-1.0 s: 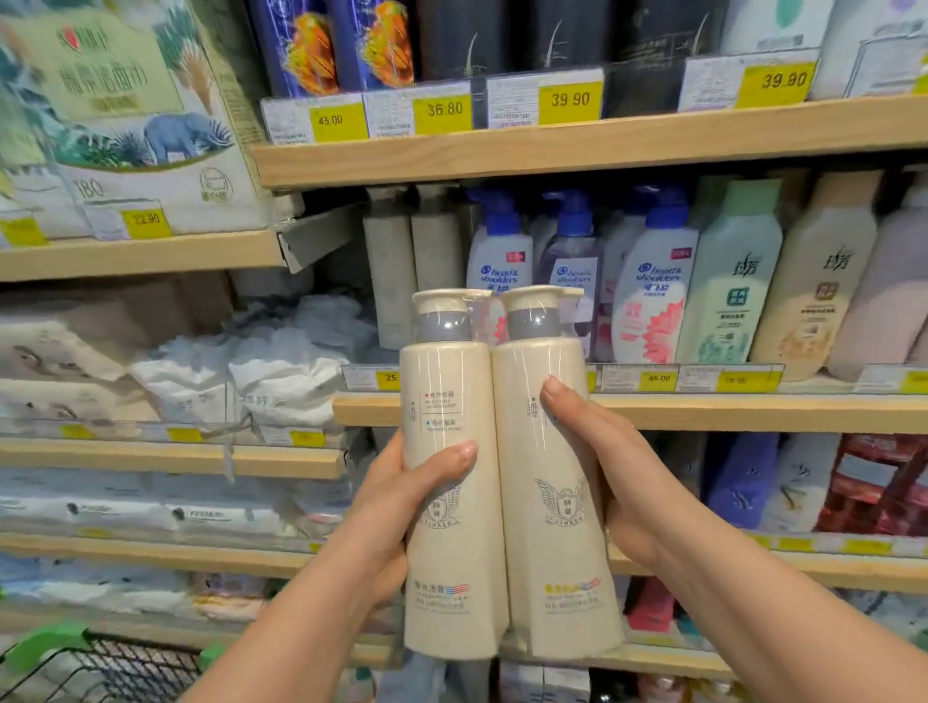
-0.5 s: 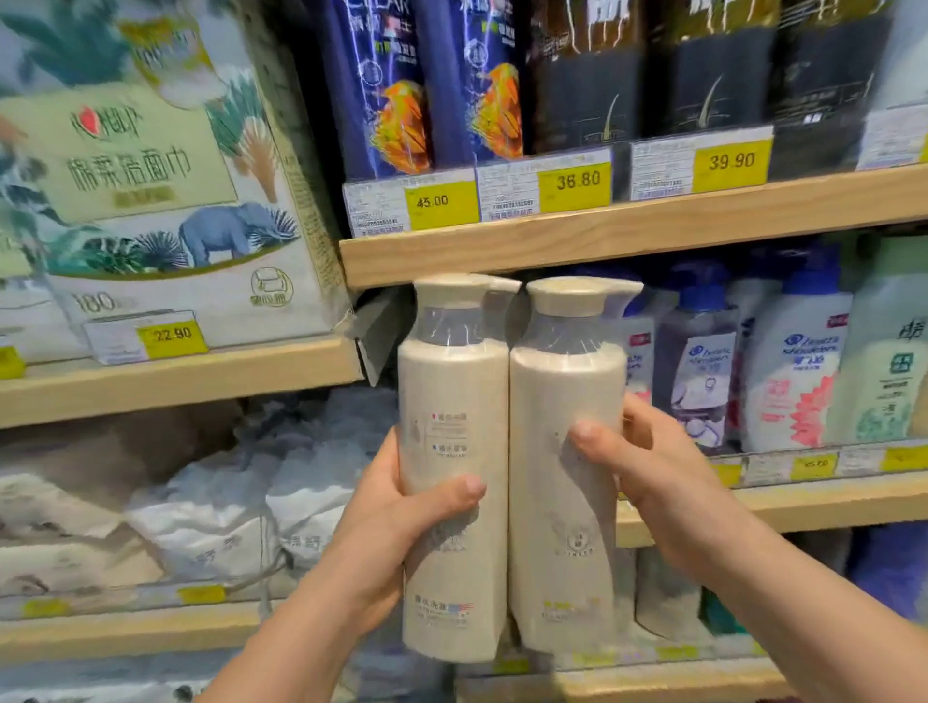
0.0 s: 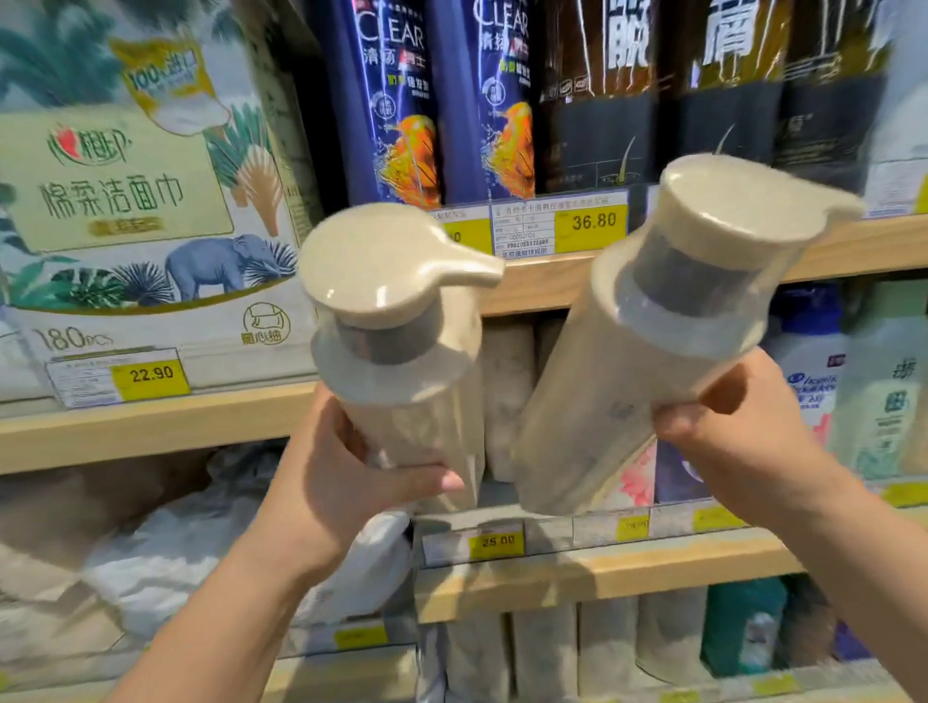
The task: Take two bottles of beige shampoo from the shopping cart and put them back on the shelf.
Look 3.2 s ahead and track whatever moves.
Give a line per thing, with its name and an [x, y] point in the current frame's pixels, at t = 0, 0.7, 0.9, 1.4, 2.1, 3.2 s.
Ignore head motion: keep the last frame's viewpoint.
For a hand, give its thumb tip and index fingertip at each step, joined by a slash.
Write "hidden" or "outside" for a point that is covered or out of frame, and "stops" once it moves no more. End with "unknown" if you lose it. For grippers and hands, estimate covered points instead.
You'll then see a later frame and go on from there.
beige shampoo pump bottle: [410, 384] [448, 460] [447, 447] [449, 436] [448, 438] [457, 430]
beige shampoo pump bottle: [638, 355] [544, 428] [537, 424] [518, 427] [522, 427] [531, 423]
left hand: [474, 542]/[430, 395] [501, 521]/[446, 429] [486, 505]/[439, 422] [480, 450]/[426, 404] [478, 522]/[444, 468] [488, 515]/[448, 462]
right hand: [652, 484]/[622, 368] [557, 491]/[539, 405] [545, 475]/[530, 396] [510, 410]/[512, 371] [496, 479]/[547, 411] [515, 488]/[559, 417]

